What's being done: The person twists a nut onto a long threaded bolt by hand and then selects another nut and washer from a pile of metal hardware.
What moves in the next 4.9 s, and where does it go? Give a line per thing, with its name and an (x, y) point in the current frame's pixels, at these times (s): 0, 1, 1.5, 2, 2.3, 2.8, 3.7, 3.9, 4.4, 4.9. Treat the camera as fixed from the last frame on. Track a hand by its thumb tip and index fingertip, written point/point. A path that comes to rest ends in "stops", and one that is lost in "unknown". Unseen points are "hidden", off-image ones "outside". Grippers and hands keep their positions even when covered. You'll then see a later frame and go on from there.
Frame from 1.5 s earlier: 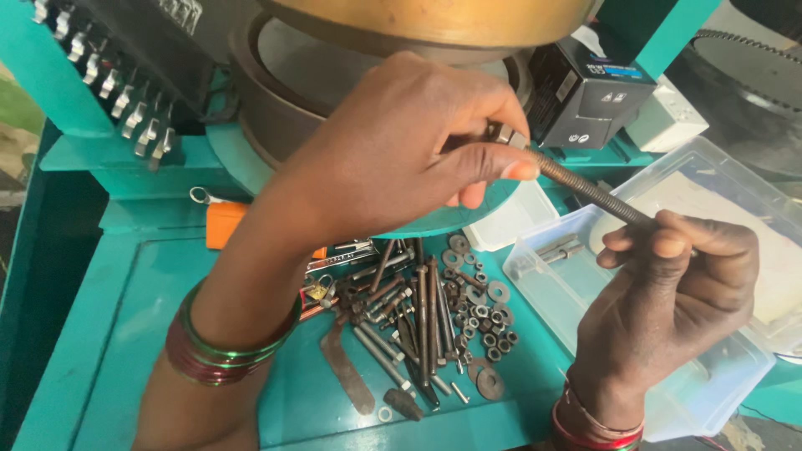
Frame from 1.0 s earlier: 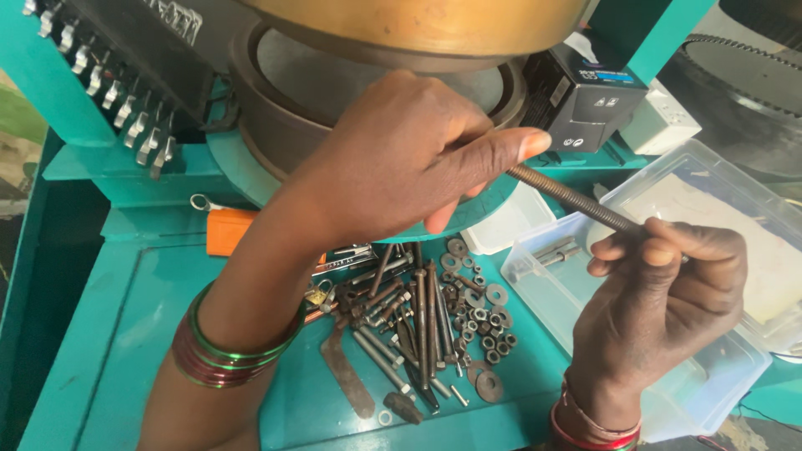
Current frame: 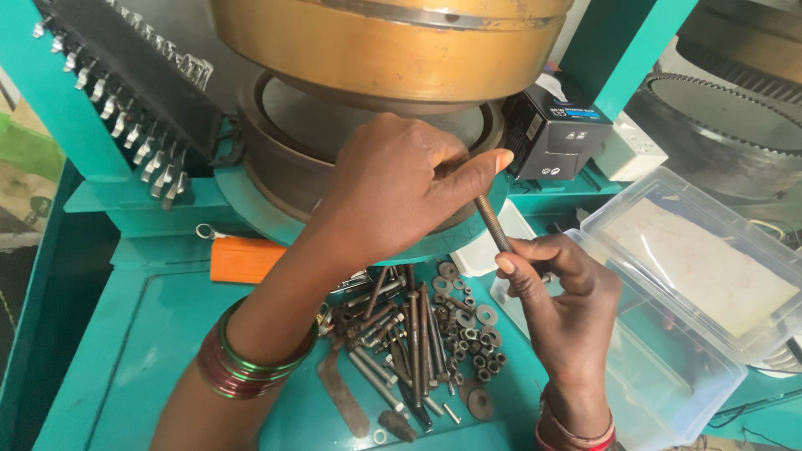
long threaded bolt with nut: (491, 223) (528, 262) (633, 289) (546, 273) hidden hidden (547, 285) stops
left hand: (504, 160)/(428, 197) (548, 294)/(522, 258) (525, 356)/(521, 300) (529, 350)/(530, 297) (527, 356)/(510, 309) (531, 359)/(518, 312) (531, 357)/(515, 315) (534, 363)/(521, 321) (526, 356)/(517, 332) (527, 326)/(516, 309)
right hand: (497, 261)/(511, 248) (507, 281)/(517, 262) (644, 299)/(637, 278) (569, 295)/(546, 288) (559, 303)/(542, 289) (542, 301)/(521, 275) (612, 325)/(604, 313) (535, 342)/(535, 319) (469, 378)/(461, 352) (436, 409)/(442, 364)

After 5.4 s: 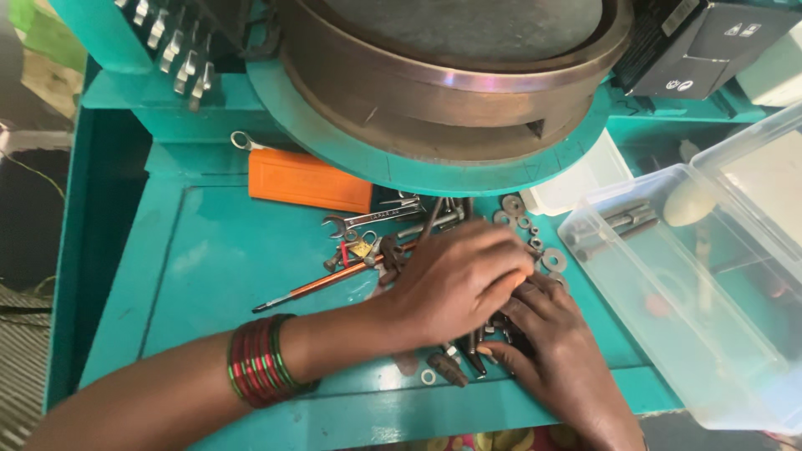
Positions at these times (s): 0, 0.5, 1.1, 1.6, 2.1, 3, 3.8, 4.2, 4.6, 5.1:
long rusty threaded bolt: hidden (475, 262) (475, 262) (475, 262) (475, 262) (475, 262) (499, 264) (553, 259) (516, 296) (512, 273)
left hand: (520, 278)/(521, 270) (486, 321)/(498, 287) (474, 306)/(495, 260) (472, 304)/(481, 270) (478, 300)/(477, 265) (468, 282)/(468, 246) (481, 293)/(475, 257) (483, 294)/(484, 234) (484, 301)/(488, 271) (475, 286)/(472, 275)
right hand: (486, 351)/(494, 300) (486, 352)/(494, 298) (489, 347)/(489, 303) (491, 344)/(487, 311) (491, 335)/(501, 307) (489, 341)/(486, 298) (540, 311)/(541, 283) (631, 301)/(629, 298) (605, 313)/(600, 296) (617, 302)/(607, 287)

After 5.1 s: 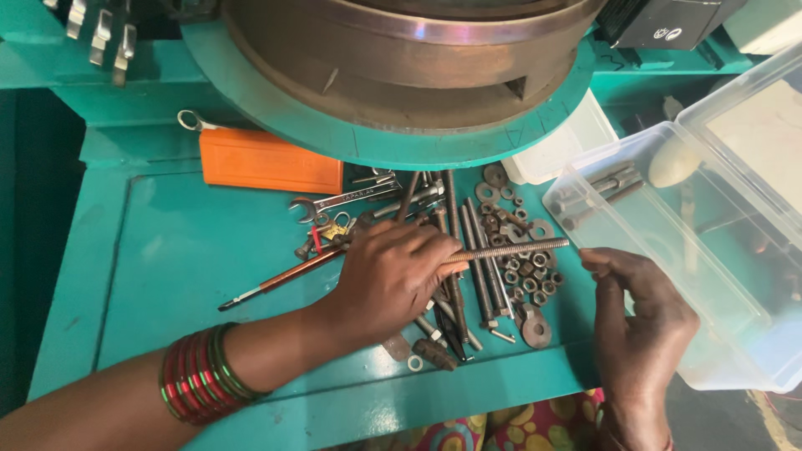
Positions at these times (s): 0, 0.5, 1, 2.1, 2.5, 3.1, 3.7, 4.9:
long rusty threaded bolt: (499, 252) (502, 250) (504, 252) (521, 272) (521, 273) (514, 274) (512, 276) (514, 283)
hex nut: (548, 288) (560, 302) (565, 310) (578, 271) (579, 276) (571, 279) (570, 279) (577, 288)
left hand: (455, 264)/(452, 253) (456, 267)/(454, 255) (463, 268)/(456, 256) (463, 284)/(468, 262) (463, 282)/(468, 262) (462, 284)/(468, 266) (463, 287)/(468, 268) (469, 299)/(468, 280)
right hand: (602, 271)/(593, 256) (595, 313)/(577, 298) (571, 316)/(568, 298) (569, 286)/(577, 257) (568, 290)/(577, 262) (567, 294)/(576, 275) (569, 292)/(568, 267) (562, 298)/(572, 281)

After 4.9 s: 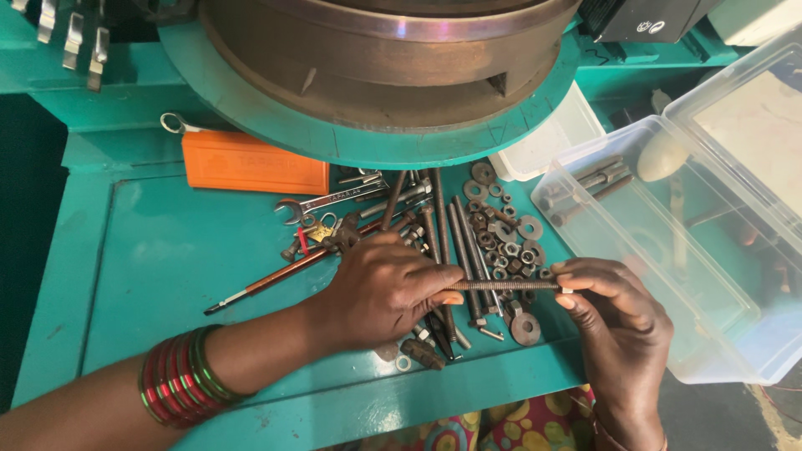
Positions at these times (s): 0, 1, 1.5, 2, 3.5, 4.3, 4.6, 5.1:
long rusty threaded bolt: (497, 286) (508, 296) (494, 259) (499, 268) (501, 288) stops
hex nut: (565, 287) (576, 296) (555, 251) (556, 261) (552, 288) (545, 290) stops
left hand: (458, 300)/(457, 281) (449, 303)/(461, 288) (447, 279)/(451, 260) (444, 281)/(454, 264) (441, 293)/(461, 280) (447, 291)/(461, 282) (452, 292)/(462, 280) (454, 295)/(462, 284)
right hand: (552, 297)/(561, 280) (604, 274)/(561, 288) (606, 274)/(559, 300) (613, 278)/(565, 284) (585, 278)/(547, 288) (582, 287)/(554, 294) (543, 305)/(540, 282) (546, 302)/(540, 286)

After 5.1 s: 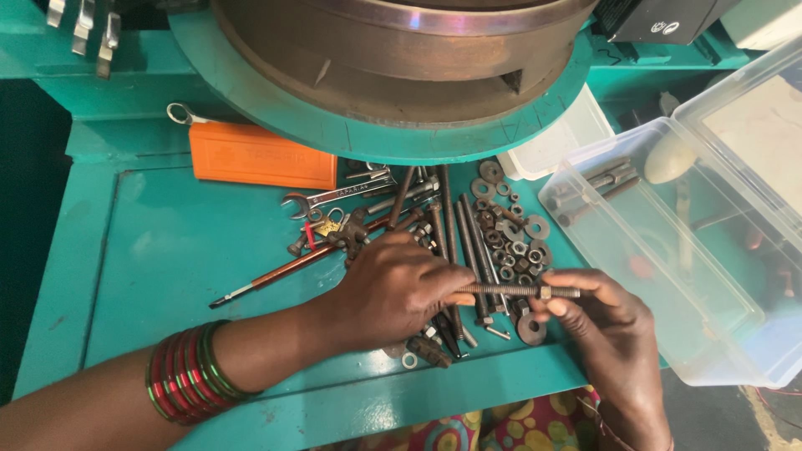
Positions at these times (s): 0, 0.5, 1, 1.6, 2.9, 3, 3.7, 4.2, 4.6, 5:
long rusty threaded bolt: (510, 289) (510, 291) (516, 298) (515, 292) (517, 297) (515, 298) (518, 303) (516, 306) (517, 305) (520, 315)
hex nut: (545, 292) (539, 293) (543, 300) (536, 293) (533, 298) (530, 302) (528, 303) (525, 308) (525, 305) (524, 315)
left hand: (460, 293)/(469, 282) (463, 303)/(468, 283) (457, 304)/(472, 288) (453, 299)/(470, 283) (453, 304)/(471, 288) (456, 302)/(472, 286) (449, 299)/(470, 289) (459, 315)/(471, 294) (470, 318)/(470, 294) (466, 326)/(471, 300)
right hand: (551, 302)/(545, 286) (556, 306)/(546, 288) (547, 312)/(540, 298) (556, 300)/(538, 299) (564, 318)/(548, 287) (544, 318)/(539, 289) (542, 312)/(535, 279) (536, 326)/(532, 284) (542, 320)/(541, 307) (535, 331)/(526, 314)

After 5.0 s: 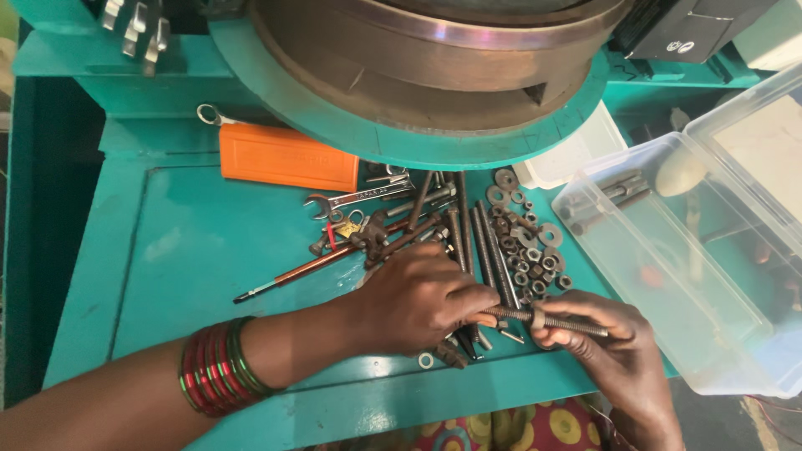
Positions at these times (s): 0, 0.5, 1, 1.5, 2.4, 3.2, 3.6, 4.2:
hex nut: (538, 319) (535, 324) (529, 310) (524, 318) (520, 326) (514, 318) (514, 317) (508, 315)
left hand: (482, 328)/(487, 302) (482, 327)/(490, 303) (482, 311)/(493, 293) (481, 323)/(492, 301) (482, 326)/(493, 308) (512, 321)/(495, 296) (511, 318)/(500, 288) (510, 344)/(495, 295)
right hand: (548, 336)/(539, 319) (544, 349)/(545, 308) (550, 347)/(554, 299) (528, 358)/(531, 335) (537, 356)/(533, 328) (550, 337)/(550, 315) stops

